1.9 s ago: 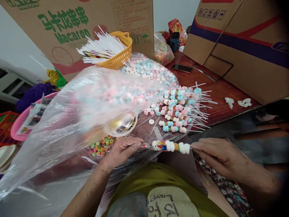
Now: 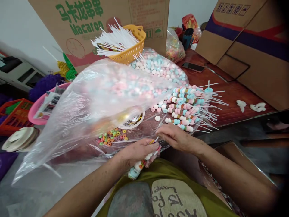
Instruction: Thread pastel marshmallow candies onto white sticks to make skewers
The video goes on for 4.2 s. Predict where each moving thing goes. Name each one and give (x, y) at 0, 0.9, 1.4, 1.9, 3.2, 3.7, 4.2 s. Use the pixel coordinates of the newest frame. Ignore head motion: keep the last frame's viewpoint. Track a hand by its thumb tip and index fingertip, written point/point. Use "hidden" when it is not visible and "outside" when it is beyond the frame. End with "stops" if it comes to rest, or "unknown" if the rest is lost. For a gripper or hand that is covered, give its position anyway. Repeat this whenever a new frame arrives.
white and pastel marshmallow skewer: (143, 163) (139, 162) (125, 160) (109, 157) (142, 154) (140, 154) (155, 133)
clear printed candy sleeve: (143, 163) (139, 162) (125, 160) (109, 157) (142, 154) (140, 154) (155, 133)
left hand: (161, 142)/(156, 152) (156, 154)/(153, 159) (136, 146)/(139, 148) (115, 144)/(115, 145) (146, 142)/(144, 145) (144, 141)/(145, 145) (154, 129)/(148, 125)
right hand: (161, 134)/(160, 137) (157, 151)/(149, 148) (142, 131)/(145, 138) (122, 119)/(125, 120) (147, 140)/(141, 123) (144, 143)/(140, 146) (161, 129)/(159, 134)

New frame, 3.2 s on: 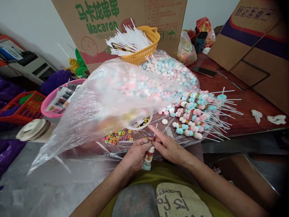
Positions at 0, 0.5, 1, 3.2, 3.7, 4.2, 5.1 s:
white and pastel marshmallow skewer: (149, 157) (148, 157) (165, 137) hidden hidden hidden hidden
clear printed candy sleeve: (149, 157) (148, 157) (165, 137) hidden hidden hidden hidden
left hand: (154, 145)/(151, 148) (153, 144)/(153, 148) (164, 133)/(156, 128) unknown
right hand: (154, 143)/(149, 125) (153, 147)/(148, 148) (171, 134)/(168, 138) (194, 144)/(190, 139) (173, 145)/(168, 143) (177, 143)/(171, 142) (177, 146)/(175, 144)

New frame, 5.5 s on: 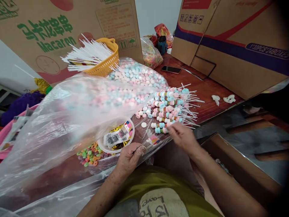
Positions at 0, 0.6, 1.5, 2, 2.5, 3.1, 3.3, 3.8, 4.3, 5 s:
pink, blue and white marshmallow skewer: hidden (172, 124) (170, 134) (165, 147) (151, 148) (146, 151) (144, 158) (137, 181) (127, 180) (122, 182)
clear printed candy sleeve: (148, 143) (140, 142) (138, 145) (146, 149) (151, 149) (150, 149) (150, 149) (139, 177) (129, 175) (122, 182)
left hand: (143, 147)/(145, 153) (130, 151)/(136, 144) (130, 151)/(138, 146) (139, 151)/(142, 145) (153, 161)/(147, 149) (160, 157)/(153, 152) (160, 153)/(155, 155) (143, 164)/(148, 169) (137, 149)/(137, 162) (139, 168)/(136, 174)
right hand: (167, 129)/(169, 135) (193, 126)/(185, 123) (199, 134)/(188, 128) (190, 141)/(180, 142) unknown

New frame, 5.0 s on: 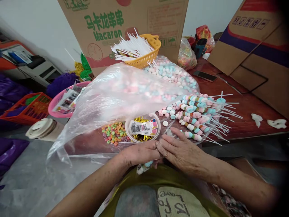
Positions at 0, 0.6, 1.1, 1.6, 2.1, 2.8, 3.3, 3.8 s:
pink, blue and white marshmallow skewer: (147, 165) (130, 162) (116, 160) (147, 153) (153, 150) (153, 157) (159, 171) (178, 137)
clear printed candy sleeve: (147, 165) (130, 162) (116, 160) (147, 153) (153, 150) (153, 157) (159, 171) (178, 137)
gold twist tie: hidden hidden hidden (153, 145) (161, 143) (156, 141) (164, 154) hidden
left hand: (166, 158)/(162, 163) (135, 151)/(141, 147) (123, 142)/(124, 144) (152, 136)/(150, 133) (157, 133)/(156, 135) (159, 140)/(159, 149) (165, 154)/(165, 150) (165, 119)/(176, 124)
right hand: (167, 156)/(158, 150) (140, 147)/(145, 154) (133, 119)/(135, 116) (164, 138)/(167, 146) (171, 132)/(167, 134) (160, 143)/(159, 125) (164, 155)/(163, 159) (183, 142)/(179, 145)

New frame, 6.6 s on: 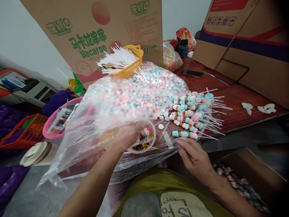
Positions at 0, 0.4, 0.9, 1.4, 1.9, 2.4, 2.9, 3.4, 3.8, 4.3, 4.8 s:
blue, green and pink marshmallow skewer: (185, 134) (185, 134) (185, 134) (185, 134) (194, 136) (191, 142) (189, 147) (186, 146) (189, 139) (189, 144) (199, 136)
clear printed candy sleeve: (143, 134) (161, 143) (173, 151) (172, 146) (162, 145) (161, 147) (157, 145) (158, 146) (158, 144) (159, 143) (162, 144)
left hand: (143, 130)/(146, 126) (165, 148)/(163, 145) (174, 161)/(171, 158) (164, 152)/(166, 156) (152, 152)/(156, 149) (151, 152)/(157, 150) (148, 147)/(153, 147) (150, 146)/(152, 143) (147, 147)/(151, 147) (150, 148)/(151, 149) (152, 147)/(151, 156)
right hand: (179, 147)/(175, 142) (169, 142)/(167, 148) (178, 150)/(184, 159) (202, 137)/(200, 137) (223, 144)/(212, 141) (222, 150)/(212, 146) (221, 157)/(208, 152) (219, 155)/(207, 153) (218, 154)/(209, 148) (220, 157)/(210, 152) (202, 152)/(196, 145)

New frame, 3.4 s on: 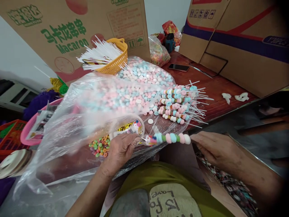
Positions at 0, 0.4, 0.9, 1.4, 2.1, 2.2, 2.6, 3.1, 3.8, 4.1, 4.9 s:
blue, green and pink marshmallow skewer: (172, 138) (174, 131) (174, 135) (182, 127) (175, 132) (173, 118) (170, 129) (173, 131) (172, 135) (177, 128) (173, 137)
clear printed candy sleeve: (145, 140) (145, 139) (147, 138) (149, 138) (154, 143) (151, 138) (142, 138) (145, 140) (146, 138) (147, 138) (150, 141)
left hand: (137, 141)/(139, 139) (135, 143)/(139, 142) (137, 143)/(139, 144) (139, 143)/(139, 151) (145, 144)/(145, 156) (141, 143)/(142, 155) (133, 143)/(138, 145) (133, 145)/(137, 143) (137, 143)/(137, 148) (137, 142)/(138, 151) (142, 144)/(141, 143)
right hand: (199, 143)/(190, 142) (199, 142)/(191, 137) (201, 144)/(192, 140) (185, 141)/(180, 135) (164, 140)/(163, 142) (172, 134)/(171, 139) (194, 141)/(185, 136) (201, 139)/(191, 134) (205, 142)/(191, 138) (206, 138)/(196, 133) (204, 142)/(193, 139)

